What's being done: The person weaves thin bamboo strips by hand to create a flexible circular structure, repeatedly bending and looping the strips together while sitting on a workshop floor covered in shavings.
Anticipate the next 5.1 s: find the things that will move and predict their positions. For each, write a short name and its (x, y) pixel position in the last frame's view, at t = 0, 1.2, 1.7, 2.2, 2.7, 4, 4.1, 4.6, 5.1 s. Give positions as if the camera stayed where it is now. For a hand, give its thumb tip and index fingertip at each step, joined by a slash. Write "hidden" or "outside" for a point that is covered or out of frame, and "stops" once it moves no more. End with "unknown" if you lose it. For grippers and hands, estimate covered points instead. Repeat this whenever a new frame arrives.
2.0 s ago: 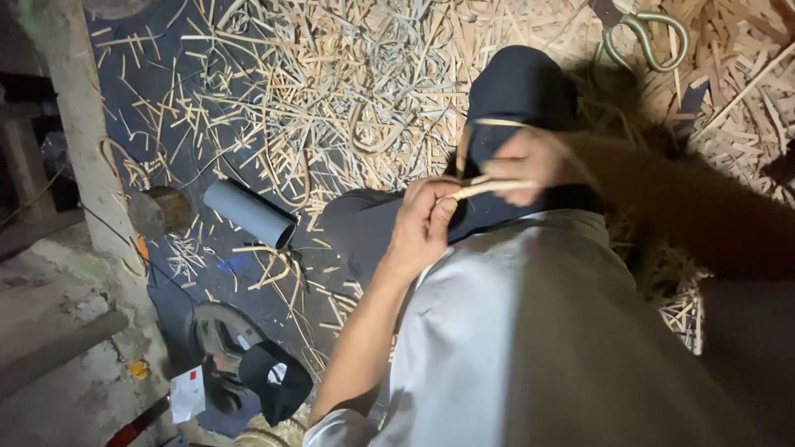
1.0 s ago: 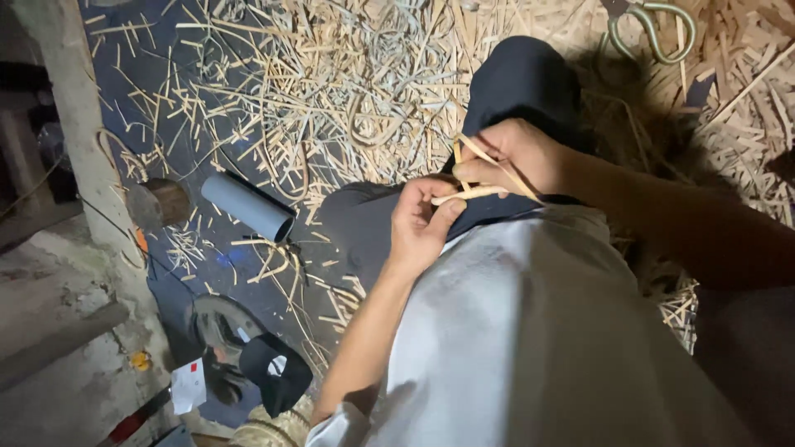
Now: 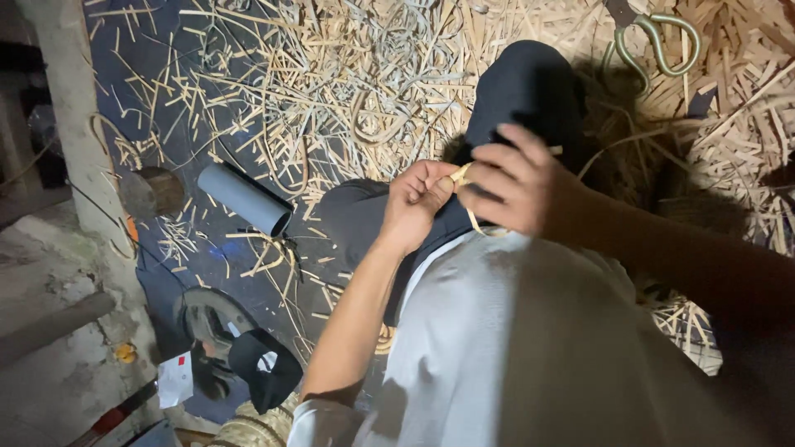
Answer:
U-shaped bent bamboo piece: (458, 175) (458, 162) (458, 162) (458, 162) (457, 159) (469, 183) (475, 182) (478, 177) (472, 174)
long thin bamboo strip: (475, 223) (513, 146) (499, 195) (452, 210) (468, 244) (472, 201) (485, 200) (496, 183) (504, 135)
left hand: (449, 182)/(456, 175) (441, 173)/(442, 163) (441, 174)/(446, 166) (442, 176)/(448, 168) (443, 173)/(448, 165) (466, 189)/(464, 186) (464, 189)/(462, 184) (467, 182)/(464, 173) (457, 184)/(455, 173)
right hand: (480, 202)/(471, 190) (527, 155)/(528, 124) (616, 190)/(638, 178) (501, 200)/(476, 175) (522, 258)/(523, 261) (457, 164)/(463, 162) (454, 154)/(463, 152) (462, 150)/(479, 153) (549, 129)/(551, 118)

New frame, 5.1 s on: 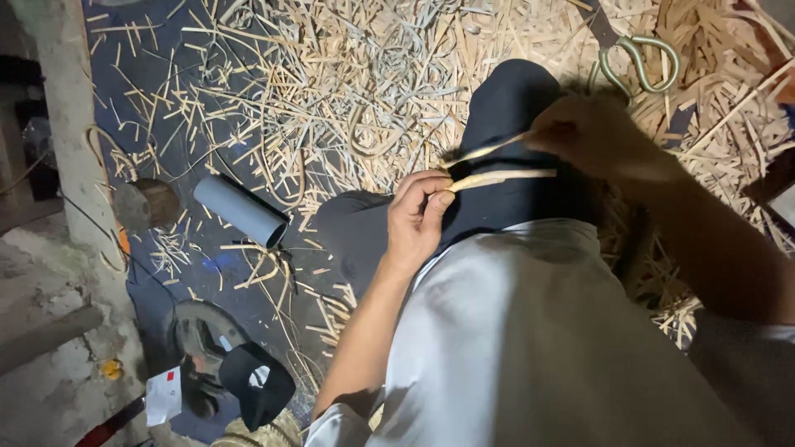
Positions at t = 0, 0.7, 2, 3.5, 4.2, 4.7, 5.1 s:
U-shaped bent bamboo piece: (462, 184) (455, 161) (451, 165) (470, 163) (474, 194) (484, 189) (465, 168)
long thin bamboo strip: (492, 148) (456, 201) (508, 213) (484, 210) (472, 217) (496, 198) (482, 150)
left hand: (448, 193)/(446, 183) (437, 176)/(442, 178) (437, 180)/(444, 183) (447, 175)/(456, 173) (470, 197)/(475, 195) (467, 195)/(469, 184) (452, 178)/(455, 166)
right hand: (535, 143)/(537, 133) (461, 210)/(459, 170) (620, 232)/(628, 224) (492, 208)/(478, 181) (471, 184)/(472, 178) (463, 170)/(477, 179) (515, 168)/(513, 147)

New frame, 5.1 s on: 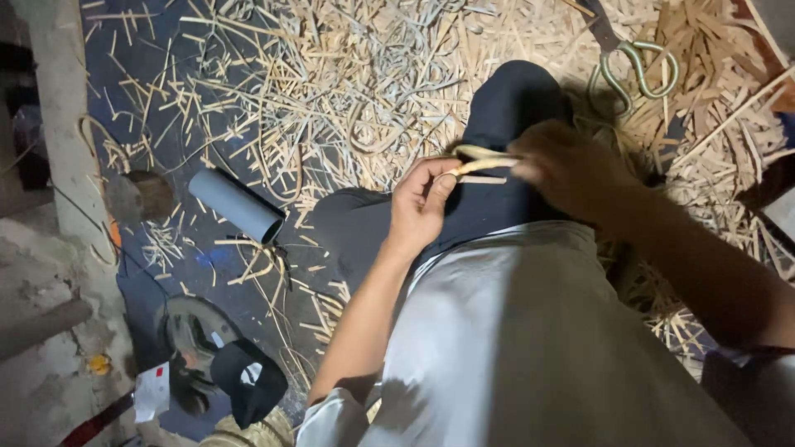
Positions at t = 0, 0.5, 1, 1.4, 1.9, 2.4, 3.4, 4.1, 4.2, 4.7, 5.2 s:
U-shaped bent bamboo piece: (465, 169) (466, 155) (472, 158) (472, 163) (484, 166) (475, 185) (473, 161) (478, 169) (481, 174) (525, 220) (450, 195)
long thin bamboo strip: (482, 151) (493, 205) (476, 183) (471, 188) (481, 230) (471, 211) (454, 212) (475, 195) (480, 199) (466, 206) (444, 216)
left hand: (451, 177)/(454, 166) (452, 168)/(457, 158) (457, 173)/(461, 164) (456, 177)/(462, 168) (467, 181)/(473, 171) (476, 199)/(475, 187) (456, 173)/(460, 165) (464, 193)/(469, 186) (470, 199)/(473, 192) (504, 257)/(522, 252) (428, 207)/(429, 185)
right hand: (514, 170)/(512, 150) (532, 241)/(532, 221) (488, 194)/(485, 200) (493, 204)/(482, 191) (495, 218)/(483, 204) (471, 166)/(476, 163) (484, 235)/(486, 192) (477, 216)/(486, 192) (492, 209)/(494, 203) (541, 273)/(521, 249) (457, 231)/(459, 217)

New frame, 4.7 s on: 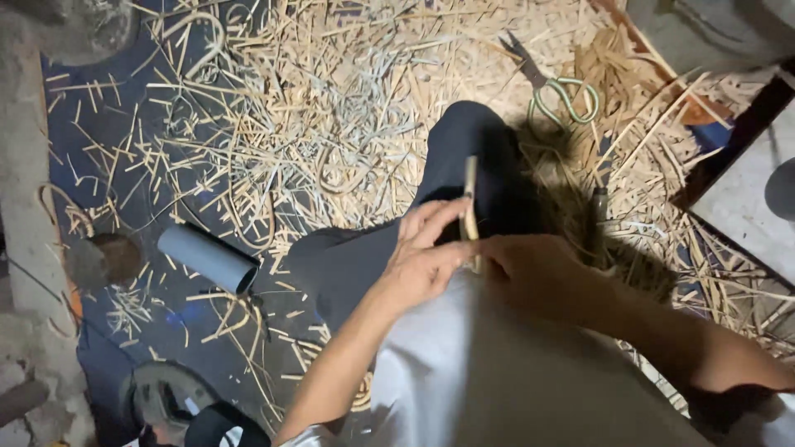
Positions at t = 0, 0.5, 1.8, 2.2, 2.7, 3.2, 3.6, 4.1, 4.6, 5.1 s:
U-shaped bent bamboo piece: (470, 223) (393, 200) (316, 227) (283, 197) (318, 218) (323, 216) (307, 209) (324, 229) (318, 238) (301, 241)
long thin bamboo strip: (413, 215) (389, 218) (293, 244) (301, 227) (311, 231) (321, 235) (319, 232) (316, 243) (313, 253) (310, 263)
left hand: (456, 259)/(470, 250) (376, 215)/(375, 195) (303, 241)/(302, 229) (270, 225)/(267, 211) (307, 238)/(308, 220) (312, 236)/(312, 222) (300, 236)/(297, 219) (311, 251)/(313, 236) (308, 254)/(314, 243) (289, 264)/(290, 252)
right hand: (492, 269)/(472, 251) (402, 230)/(401, 216) (309, 235)/(309, 223) (326, 243)/(322, 252) (334, 208)/(326, 211) (349, 253)/(357, 241) (345, 243)/(346, 235) (368, 221)/(367, 220) (313, 236)/(317, 223) (338, 274)/(335, 271)

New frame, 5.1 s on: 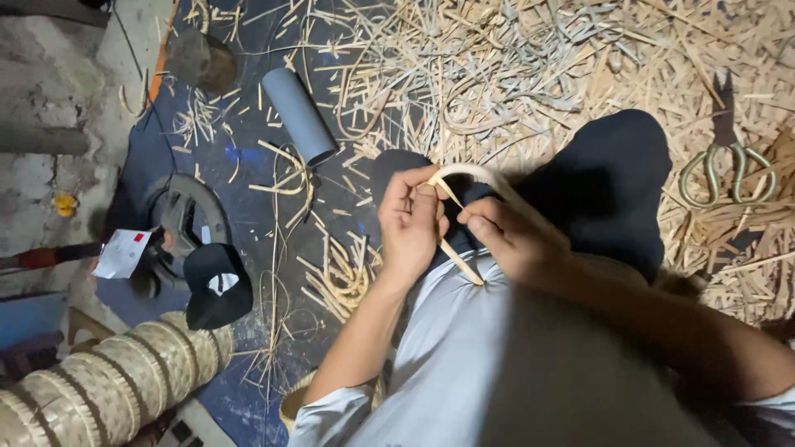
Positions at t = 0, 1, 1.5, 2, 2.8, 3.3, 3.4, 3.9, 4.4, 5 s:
U-shaped bent bamboo piece: (455, 169) (444, 183) (437, 185) (451, 185) (447, 197) (435, 188) (436, 185) (435, 188) stops
long thin bamboo strip: (452, 195) (450, 215) (449, 199) (450, 200) (434, 177) (438, 217) (439, 202) (436, 205) (434, 208) (433, 214)
left hand: (429, 183)/(436, 172) (427, 198)/(430, 182) (420, 202)/(423, 187) (438, 196)/(440, 189) (428, 208)/(432, 198) (420, 199)/(425, 184) (417, 200)/(422, 186) (423, 198)/(427, 189) (413, 198)/(417, 187) (414, 198)/(422, 185)
right hand: (474, 223)/(471, 218) (481, 248)/(473, 240) (467, 199)/(472, 206) (483, 233)/(490, 223) (445, 150)/(444, 147) (453, 240)/(443, 242) (454, 214)/(448, 217) (459, 221)/(461, 221) (444, 219)/(438, 217) (454, 246)/(460, 238)

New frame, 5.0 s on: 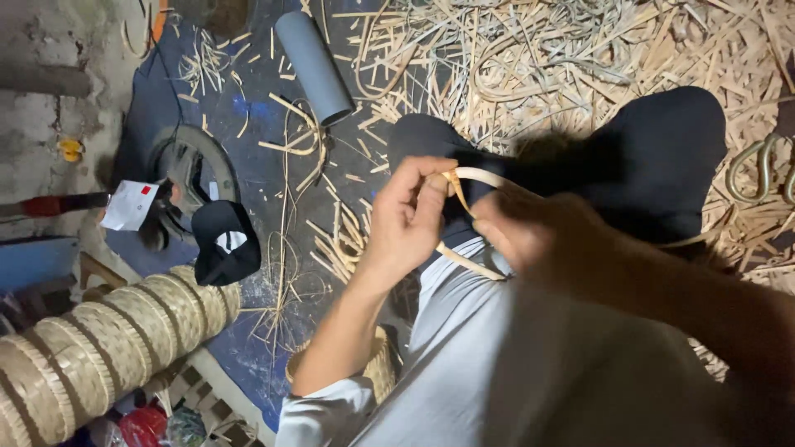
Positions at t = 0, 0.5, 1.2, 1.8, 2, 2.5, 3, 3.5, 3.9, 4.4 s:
U-shaped bent bamboo piece: (465, 173) (458, 181) (463, 175) (478, 158) (486, 135) (290, 36) (330, 66) (465, 77) (481, 109) (514, 142)
long thin bamboo strip: (462, 199) (446, 135) (457, 199) (484, 174) (480, 180) (598, 31) (512, 195) (471, 114) (527, 226) (512, 84)
left hand: (443, 179)/(453, 163) (439, 182)/(443, 182) (438, 179)/(448, 165) (458, 168)/(470, 150) (451, 150)/(462, 125) (278, 86)/(259, 47) (304, 103)/(291, 73) (428, 106)/(438, 72) (447, 113)/(472, 96) (479, 146)/(498, 136)
right hand: (483, 236)/(490, 229) (470, 104)/(462, 86) (470, 226)/(478, 226) (544, 178)/(537, 178) (500, 222)/(496, 203) (782, 145)/outside (678, 173)/(585, 111) (492, 149)/(466, 120) (530, 132)/(519, 148) (523, 50)/(519, 37)

